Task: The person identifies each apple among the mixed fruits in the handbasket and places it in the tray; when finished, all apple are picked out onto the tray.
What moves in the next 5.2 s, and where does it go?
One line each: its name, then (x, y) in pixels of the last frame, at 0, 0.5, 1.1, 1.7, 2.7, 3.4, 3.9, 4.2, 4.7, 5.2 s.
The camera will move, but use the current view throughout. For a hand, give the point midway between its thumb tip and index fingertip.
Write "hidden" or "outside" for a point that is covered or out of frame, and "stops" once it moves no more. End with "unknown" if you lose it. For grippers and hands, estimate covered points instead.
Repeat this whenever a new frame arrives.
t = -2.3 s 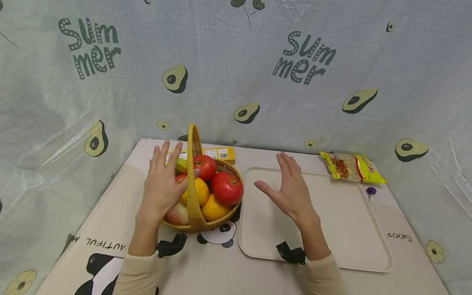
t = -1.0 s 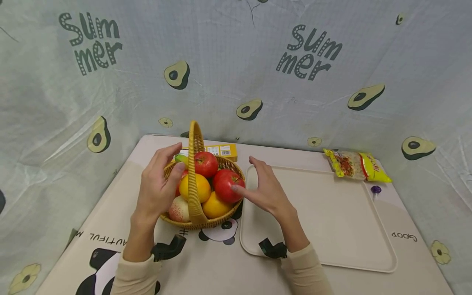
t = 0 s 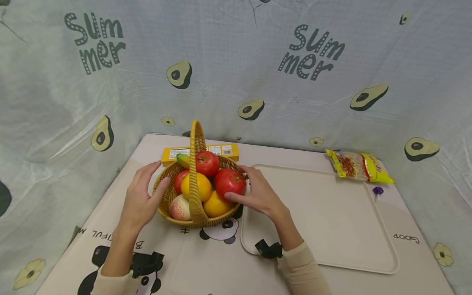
red apple: (231, 184) (231, 184) (230, 184) (238, 177) (261, 166) (261, 170) stops
left hand: (161, 170) (160, 181) (157, 184) (154, 187) stops
right hand: (230, 180) (226, 184) (225, 183) (233, 174) (258, 164) (258, 169) (257, 171) (258, 170) (259, 166) (255, 156)

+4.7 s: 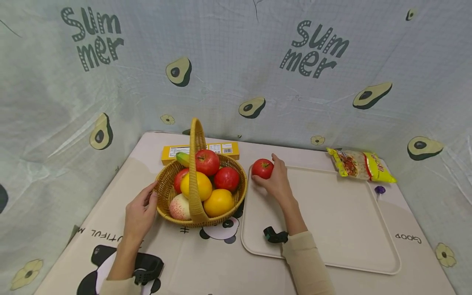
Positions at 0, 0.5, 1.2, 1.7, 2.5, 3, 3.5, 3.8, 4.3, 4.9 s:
red apple: (207, 162) (207, 162) (207, 162) (207, 162) (207, 162) (207, 163) (209, 161) (213, 159) (227, 154) (248, 158)
right hand: (260, 165) (256, 155) (228, 151) (212, 157) (204, 162) (203, 163) (206, 161) (211, 158) (225, 153) (245, 158)

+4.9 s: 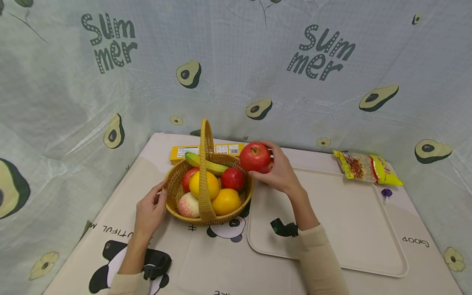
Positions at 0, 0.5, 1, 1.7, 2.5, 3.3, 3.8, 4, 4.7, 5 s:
red apple: (255, 158) (272, 159) (284, 157) (296, 161) (297, 170) stops
right hand: (252, 158) (270, 159) (282, 156) (294, 160) (295, 170) (293, 171) (294, 166) (294, 162) (276, 149) (262, 151)

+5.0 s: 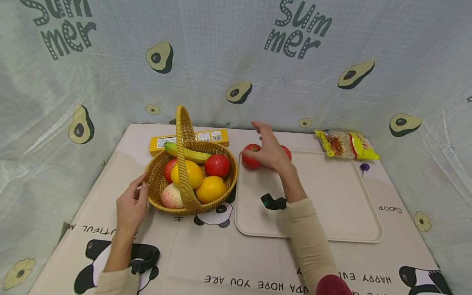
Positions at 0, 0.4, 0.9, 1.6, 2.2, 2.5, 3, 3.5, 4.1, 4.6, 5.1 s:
right hand: (243, 138) (230, 142) (218, 154) (213, 167) (213, 167) (212, 166) (214, 161) (215, 163) (213, 168) (209, 166) (212, 164)

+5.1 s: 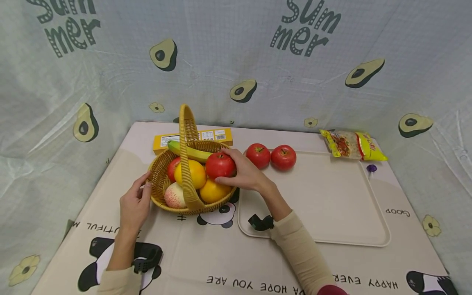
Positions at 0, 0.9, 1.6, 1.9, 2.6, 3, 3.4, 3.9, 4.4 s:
red apple: (220, 166) (220, 169) (244, 156) (264, 149) (297, 142) (308, 146) (313, 151) (311, 158) (310, 160)
right hand: (216, 164) (217, 166) (240, 154) (259, 146) (293, 139) (305, 142) (310, 148) (308, 156) (307, 157)

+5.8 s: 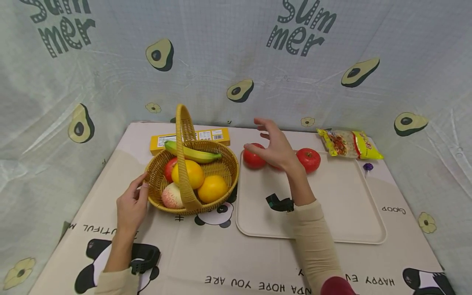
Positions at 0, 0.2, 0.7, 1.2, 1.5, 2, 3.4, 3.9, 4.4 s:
yellow-orange citrus fruit: (188, 175) (188, 175) (188, 175) (188, 175) (187, 175) (187, 175) (207, 163) (210, 166) (206, 165)
right hand: (247, 133) (235, 137) (210, 146) (191, 162) (183, 172) (180, 173) (203, 161) (203, 160) (189, 159)

